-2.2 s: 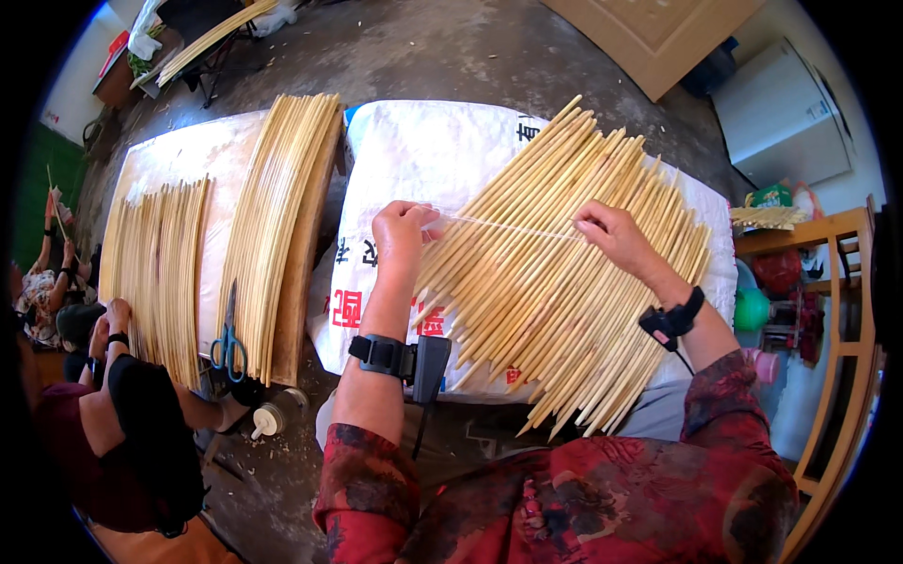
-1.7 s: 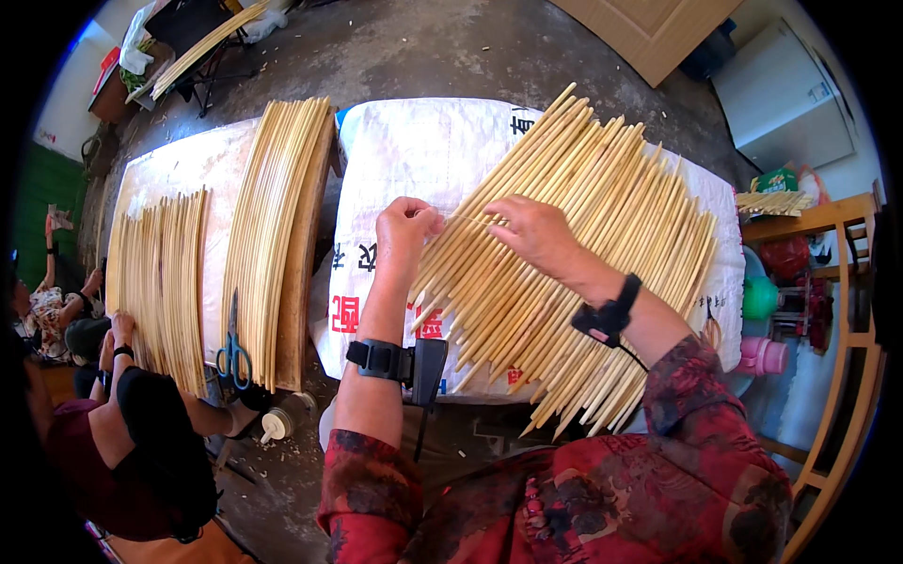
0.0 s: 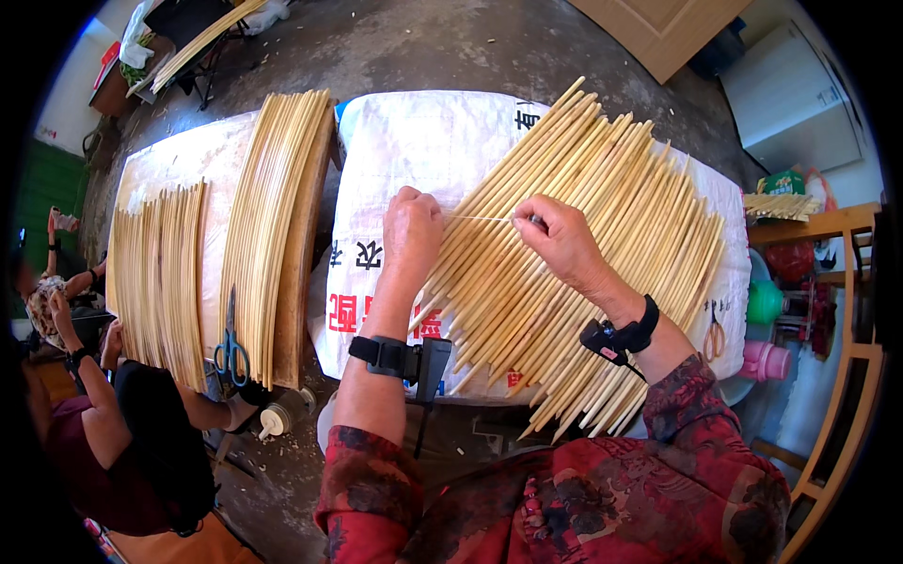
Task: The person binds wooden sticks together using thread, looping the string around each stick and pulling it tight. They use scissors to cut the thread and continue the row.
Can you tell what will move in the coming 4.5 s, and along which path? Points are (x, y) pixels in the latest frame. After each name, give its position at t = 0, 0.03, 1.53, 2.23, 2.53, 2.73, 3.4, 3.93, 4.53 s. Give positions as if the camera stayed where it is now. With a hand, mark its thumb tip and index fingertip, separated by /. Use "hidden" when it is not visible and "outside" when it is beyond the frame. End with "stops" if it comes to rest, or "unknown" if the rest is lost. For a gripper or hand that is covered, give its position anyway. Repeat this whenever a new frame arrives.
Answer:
brown-handled scissors: (714, 333) (714, 333) (714, 333) (714, 333) (714, 333) (714, 333) (714, 333) (714, 333) (709, 307)
white thread with needle: (478, 219) (479, 216) (505, 201) (485, 233) (467, 300) (508, 284) (541, 255) (548, 259) (518, 276)
left hand: (433, 211)/(433, 213) (432, 211)/(433, 213) (457, 236)/(456, 216) (449, 227)/(447, 214) (465, 249)/(472, 250) (431, 231)/(437, 232) (436, 209)/(444, 211) (450, 219)/(458, 218) (428, 230)/(436, 232)
right hand: (522, 223)/(525, 220) (523, 219)/(525, 215) (543, 178)/(543, 176) (532, 264)/(533, 261) (497, 348)/(496, 339) (582, 300)/(579, 297) (630, 297)/(624, 287) (719, 343)/(723, 327) (706, 315)/(711, 297)

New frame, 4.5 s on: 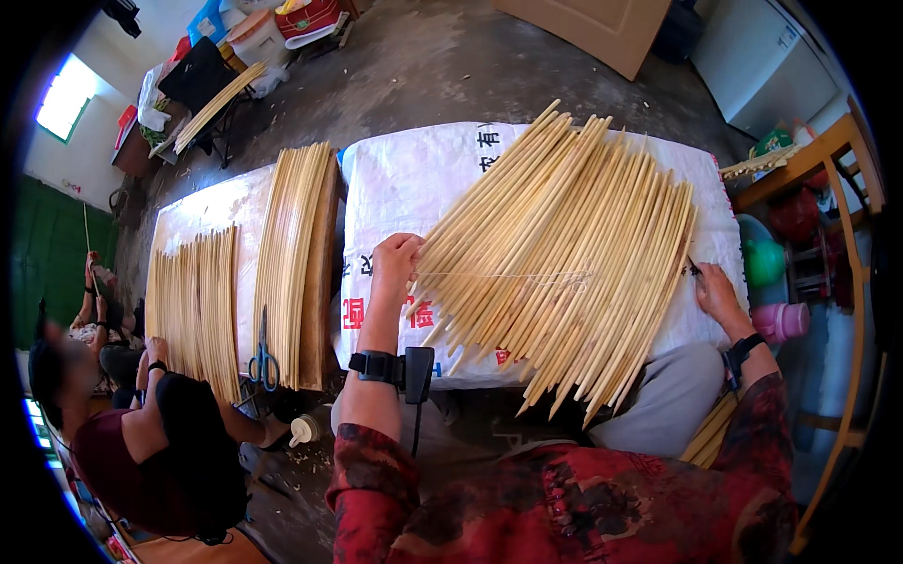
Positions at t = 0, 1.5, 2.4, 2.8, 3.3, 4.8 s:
brown-handled scissors: (697, 272) (446, 237) (715, 283) (717, 295) (719, 312) (719, 312)
white thread with needle: (505, 275) (464, 281) (551, 283) (551, 283) (537, 281) (596, 436)
left hand: (416, 242)/(423, 244) (418, 247)/(422, 248) (456, 253)/(467, 258) (409, 335)/(420, 333) (410, 407)/(420, 399) (590, 429)/(584, 358)
right hand: (700, 283)/(701, 265) (436, 229)/(446, 245) (714, 283)/(716, 271) (662, 278)/(659, 271) (554, 277)/(553, 276) (608, 401)/(602, 377)

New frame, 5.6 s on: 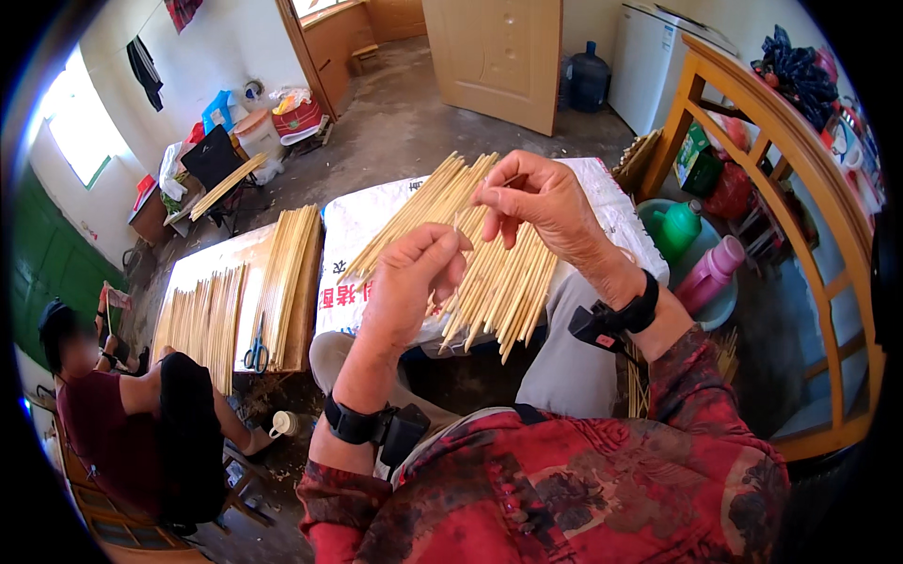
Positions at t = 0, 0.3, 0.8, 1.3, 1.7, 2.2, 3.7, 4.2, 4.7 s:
white thread with needle: (481, 202) (471, 192) (523, 212) (537, 233) (522, 231) (515, 231) (480, 270) (483, 269) (492, 244)
left hand: (451, 235)/(466, 248) (459, 218)/(473, 232) (436, 294)/(439, 301) (414, 301)/(418, 307) (387, 286)/(391, 292) (380, 276)/(382, 283) (364, 242)/(364, 243) (363, 243)/(362, 244) (353, 229)/(354, 231)
right hand: (488, 192)/(489, 193) (487, 166)/(476, 156) (629, 100)/(616, 91) (660, 153)/(653, 151) (660, 170)/(655, 169) (662, 192)/(657, 191) (602, 294)/(598, 294) (610, 286)/(607, 285) (626, 244)/(621, 242)

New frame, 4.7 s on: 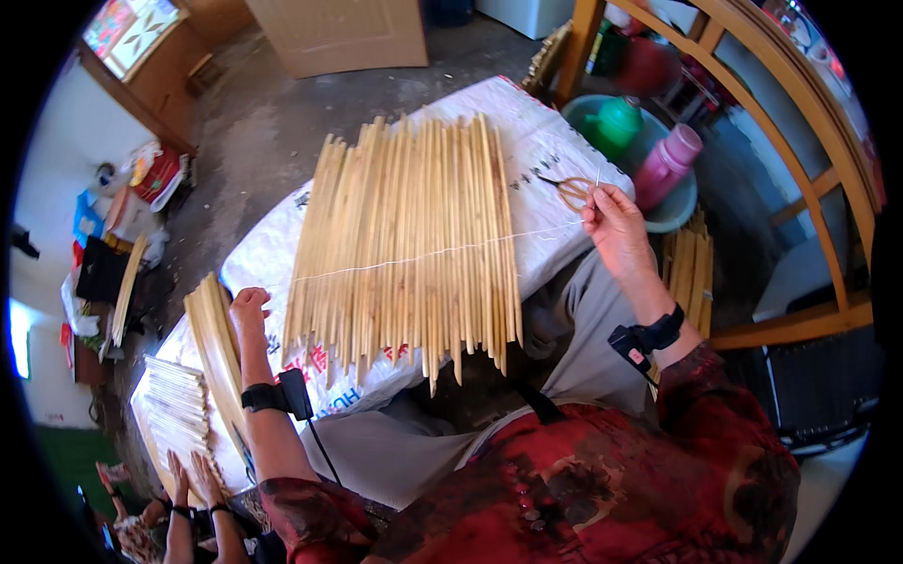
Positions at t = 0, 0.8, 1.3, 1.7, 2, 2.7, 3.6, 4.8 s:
white thread with needle: (430, 254) (488, 262) (511, 305) (548, 301) (561, 288) (484, 291) (519, 303) (522, 307)
left hand: (260, 293)/(263, 293) (412, 329)/(421, 316) (435, 342)/(428, 324) (464, 311)/(458, 298) (484, 281)/(475, 265) (495, 299)/(467, 265) (497, 310)/(491, 294) (512, 309)/(505, 298)
right hand: (598, 192)/(589, 191) (535, 191)/(535, 192) (570, 277)/(565, 270) (544, 195)/(541, 193) (538, 205)/(535, 207) (494, 284)/(493, 290) (532, 296)/(536, 298) (537, 305)/(534, 305)

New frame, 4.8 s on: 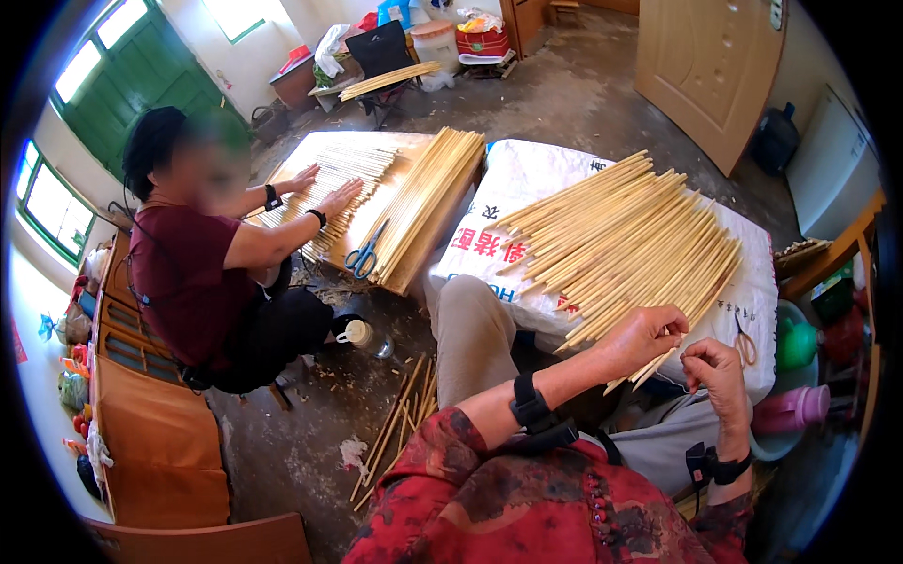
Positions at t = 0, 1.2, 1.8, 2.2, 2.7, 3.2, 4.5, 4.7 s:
white thread with needle: (683, 350) (683, 337) (683, 343) (679, 342) (679, 340) (682, 346) (685, 340) (704, 331)
right hand: (688, 360)/(685, 359) (690, 356)/(693, 345) (692, 357)/(697, 352) (684, 353)/(686, 348) (685, 346)/(686, 347) (688, 343)/(683, 346) (699, 343)/(693, 345) (742, 335)/(732, 327)

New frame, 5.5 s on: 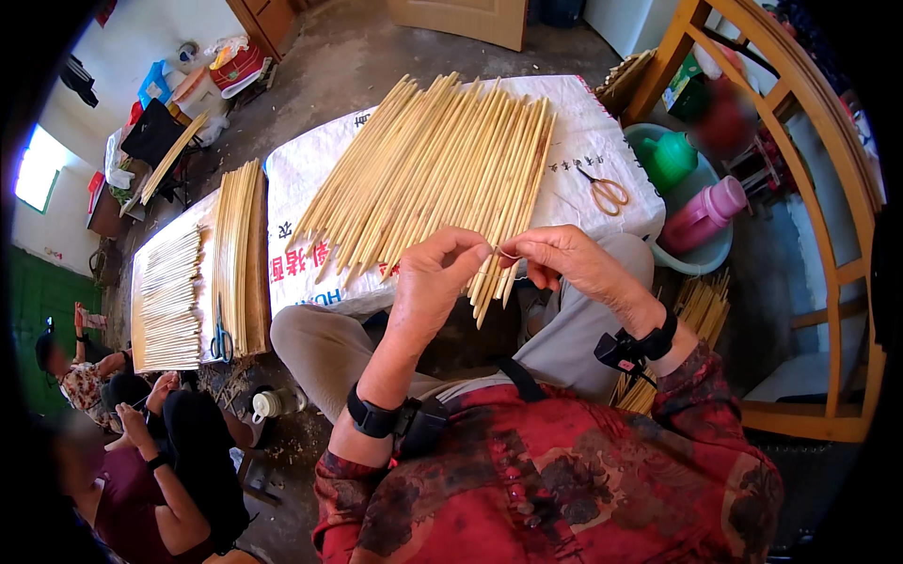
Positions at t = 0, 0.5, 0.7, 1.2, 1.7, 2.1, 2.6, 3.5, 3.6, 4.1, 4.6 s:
white thread with needle: (497, 254) (497, 262) (512, 244) (513, 251) (520, 254) (518, 240) (510, 237) (502, 252) (501, 252) (507, 255) (511, 255)
left hand: (486, 249)/(485, 248) (481, 243)/(481, 244) (501, 249)/(503, 247) (504, 253)/(500, 253) (510, 261)/(505, 257) (506, 249)/(503, 245) (501, 245)/(499, 242) (494, 250)/(499, 243) (494, 249)/(499, 242) (499, 251)/(502, 248) (501, 255)/(501, 251)
right hand: (523, 244)/(504, 256) (514, 269)/(511, 278) (517, 252)/(511, 249) (527, 258)/(517, 251) (525, 266)/(529, 262) (517, 254)/(527, 255) (511, 247)/(516, 250) (509, 252)/(510, 255) (509, 255)/(511, 256) (515, 260)/(521, 258) (518, 261)/(526, 256)

